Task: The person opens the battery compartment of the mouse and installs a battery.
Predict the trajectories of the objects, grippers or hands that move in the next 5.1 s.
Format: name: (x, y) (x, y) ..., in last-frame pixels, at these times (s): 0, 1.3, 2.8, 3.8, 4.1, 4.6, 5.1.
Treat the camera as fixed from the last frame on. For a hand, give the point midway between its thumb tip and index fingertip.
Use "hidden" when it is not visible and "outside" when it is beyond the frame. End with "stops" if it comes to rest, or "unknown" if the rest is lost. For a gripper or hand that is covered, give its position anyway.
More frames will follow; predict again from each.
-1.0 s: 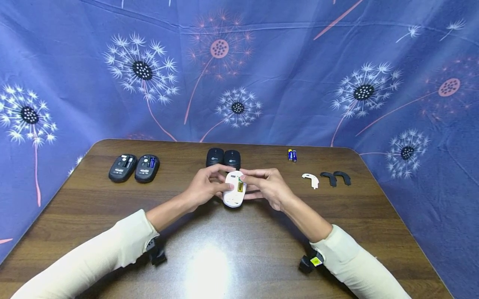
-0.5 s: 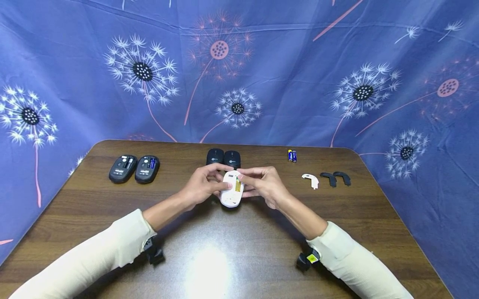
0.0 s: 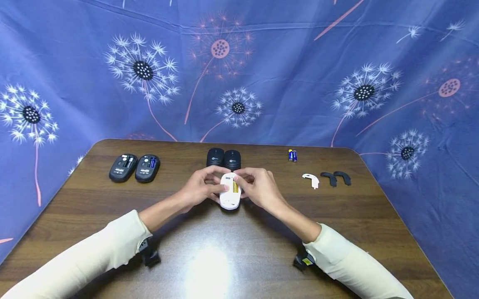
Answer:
white mouse: (231, 191) (197, 198) (148, 205) (130, 201) (125, 199) (119, 196) (118, 196)
left hand: (233, 182) (198, 191) (146, 197) (129, 195) (123, 192) (117, 190) (112, 179)
right hand: (237, 177) (209, 193) (160, 210) (136, 209) (133, 203) (129, 201) (138, 204)

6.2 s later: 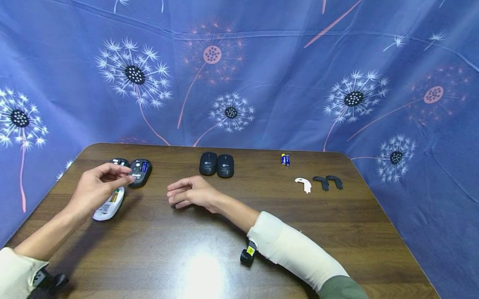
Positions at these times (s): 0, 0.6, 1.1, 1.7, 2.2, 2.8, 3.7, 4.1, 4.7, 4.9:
black mouse: (225, 165) (225, 165) (225, 165) (225, 165) (225, 165) (225, 165) (233, 167) (235, 169) stops
left hand: (134, 176) (160, 179) (177, 178) (193, 180) (210, 175) (226, 174) (236, 178) stops
right hand: (170, 197) (190, 193) (204, 190) (224, 181) (237, 173) (234, 171) (239, 178) (243, 176) stops

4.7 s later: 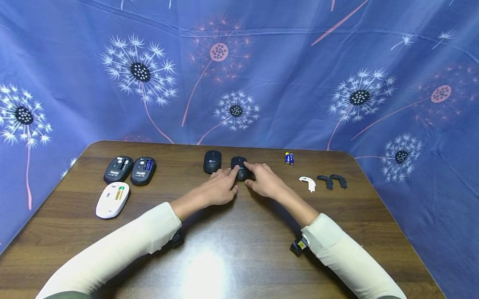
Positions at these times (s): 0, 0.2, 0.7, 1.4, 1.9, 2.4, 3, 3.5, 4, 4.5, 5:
black mouse: (239, 168) (240, 169) (238, 172) (240, 179) (238, 189) (236, 192) stops
black battery cover: hidden hidden hidden (240, 174) (239, 179) (238, 180) (238, 179) (237, 178) (236, 174) (244, 169) (261, 173)
right hand: (249, 172) (249, 172) (249, 170) (251, 176) (249, 182) (246, 181) (243, 184) (242, 183) (243, 177) (251, 171) (268, 175)

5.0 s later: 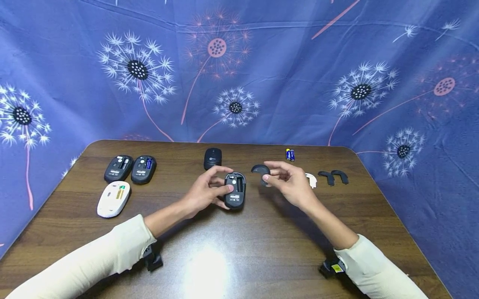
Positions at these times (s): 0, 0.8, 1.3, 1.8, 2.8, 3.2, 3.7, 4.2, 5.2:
black battery cover: (262, 170) (282, 182) (292, 180) stops
right hand: (269, 172) (289, 182) (299, 181) (304, 181) (304, 156) (298, 152) (296, 154) (303, 156) (304, 158)

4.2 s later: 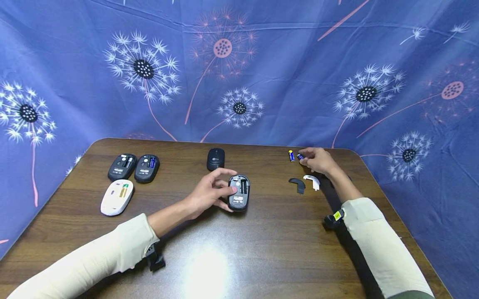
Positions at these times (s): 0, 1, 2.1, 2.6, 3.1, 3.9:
blue battery: (301, 157) (304, 162) (275, 173) (260, 177) (250, 175) (242, 184)
right hand: (306, 158) (308, 159) (280, 170) (265, 173) (253, 172) (244, 178)

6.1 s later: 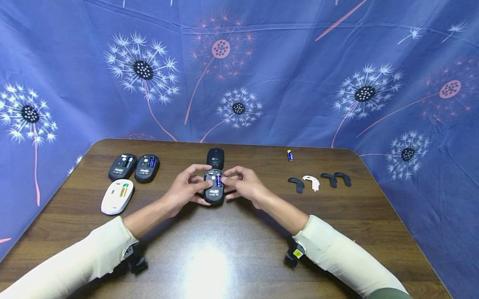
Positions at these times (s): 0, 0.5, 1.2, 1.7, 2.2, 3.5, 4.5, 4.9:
black mouse: (213, 187) (202, 184) (187, 182) (181, 176) (172, 170) (173, 168) (169, 169) (169, 169)
blue battery: (219, 181) (208, 178) (193, 176) (186, 171) (178, 165) stops
left hand: (215, 176) (201, 176) (186, 175) (177, 172) (169, 170) (177, 166) (207, 162) (210, 162)
right hand: (226, 179) (213, 182) (200, 182) (196, 175) (185, 170) (200, 172) (226, 163) (224, 162)

